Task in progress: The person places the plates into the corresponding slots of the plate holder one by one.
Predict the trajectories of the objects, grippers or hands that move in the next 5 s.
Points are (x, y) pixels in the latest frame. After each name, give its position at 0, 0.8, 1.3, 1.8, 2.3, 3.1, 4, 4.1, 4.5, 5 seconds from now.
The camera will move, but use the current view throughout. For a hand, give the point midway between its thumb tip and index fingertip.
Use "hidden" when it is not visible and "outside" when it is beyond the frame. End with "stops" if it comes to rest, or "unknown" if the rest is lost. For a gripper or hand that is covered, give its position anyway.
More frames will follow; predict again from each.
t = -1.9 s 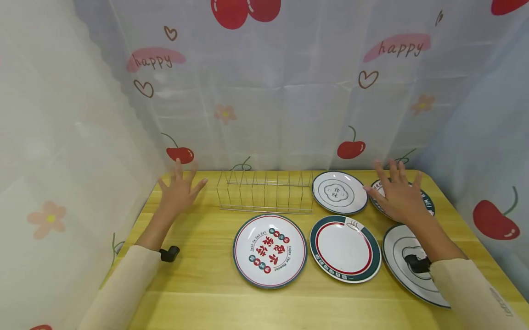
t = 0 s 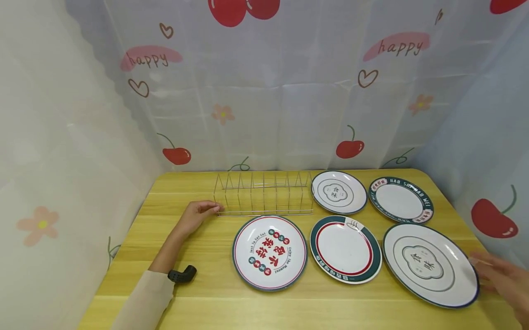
large white plate with black flower emblem: (427, 264) (428, 265) (432, 263) (435, 258) (434, 242) (366, 217) (303, 195) (298, 192) (280, 185) (261, 180)
right hand: (477, 257) (463, 271) (474, 258) (477, 248) (476, 231) (406, 198) (333, 174) (326, 172) (305, 165) (278, 159)

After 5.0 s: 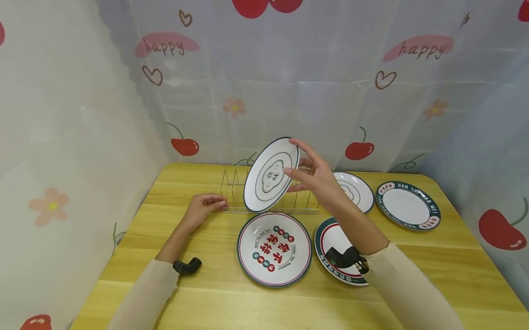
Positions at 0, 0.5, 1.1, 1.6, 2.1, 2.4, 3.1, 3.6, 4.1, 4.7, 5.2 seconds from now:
large white plate with black flower emblem: (272, 175) (258, 173) (245, 172) (241, 179) stops
right hand: (291, 155) (270, 154) (249, 153) (235, 158) (235, 161) (242, 162) (280, 175) (321, 176) (362, 166) (407, 169) (430, 181)

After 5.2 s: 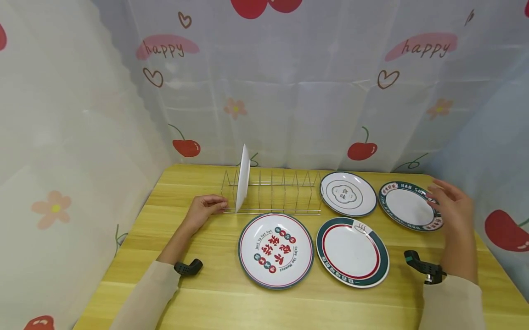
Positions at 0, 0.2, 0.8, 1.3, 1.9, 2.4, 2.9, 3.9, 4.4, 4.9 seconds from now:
plate with teal lettered rim: (411, 206) (411, 206) (411, 206) (412, 207) (413, 208) (411, 206) (415, 206) (424, 188) (415, 185) (406, 182)
right hand: (434, 182) (443, 187) (451, 203) (444, 213) (437, 213) (437, 208) (443, 206) (458, 184) (447, 178) (439, 174)

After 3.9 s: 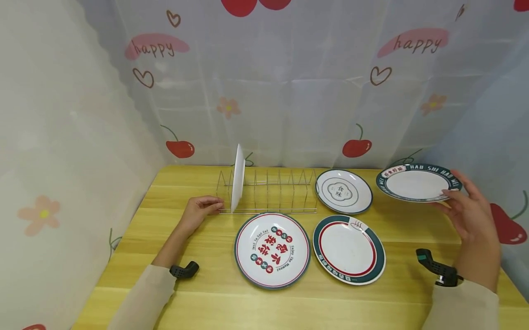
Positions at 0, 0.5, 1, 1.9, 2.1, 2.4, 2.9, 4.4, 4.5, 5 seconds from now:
plate with teal lettered rim: (418, 183) (409, 180) (400, 175) (378, 172) (371, 172) (359, 175) (335, 175) (261, 173) (259, 174) (252, 178)
right hand: (452, 179) (441, 173) (433, 169) (409, 164) (401, 164) (388, 165) (362, 164) (267, 158) (263, 158) (253, 161)

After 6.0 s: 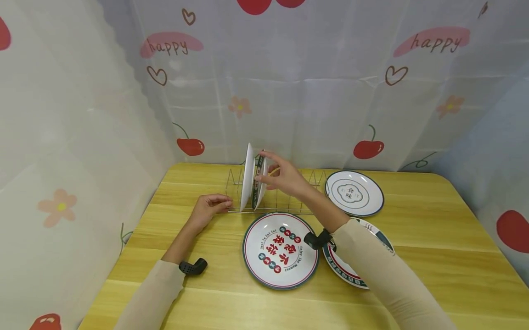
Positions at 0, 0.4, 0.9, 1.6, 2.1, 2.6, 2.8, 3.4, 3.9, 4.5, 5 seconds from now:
plate with teal rim and red ring: (353, 256) (353, 256) (353, 256) (353, 256) (353, 256) (362, 258) (362, 259) (363, 259) (366, 253) (370, 241) (368, 228)
right hand: (260, 165) (276, 171) (316, 189) (376, 214) (393, 229) (381, 239) (381, 242) (382, 243) (388, 231) (390, 219) (389, 207)

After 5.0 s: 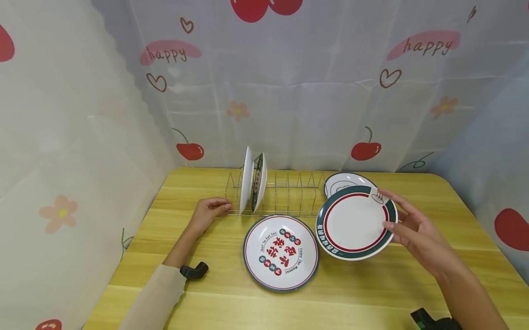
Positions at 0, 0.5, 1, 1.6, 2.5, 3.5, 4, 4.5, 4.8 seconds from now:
plate with teal rim and red ring: (356, 223) (346, 208) (329, 198) (313, 186) (284, 175) (273, 179) stops
right hand: (385, 207) (374, 194) (355, 185) (335, 175) (297, 164) (279, 167) (275, 171) (275, 173) (279, 180)

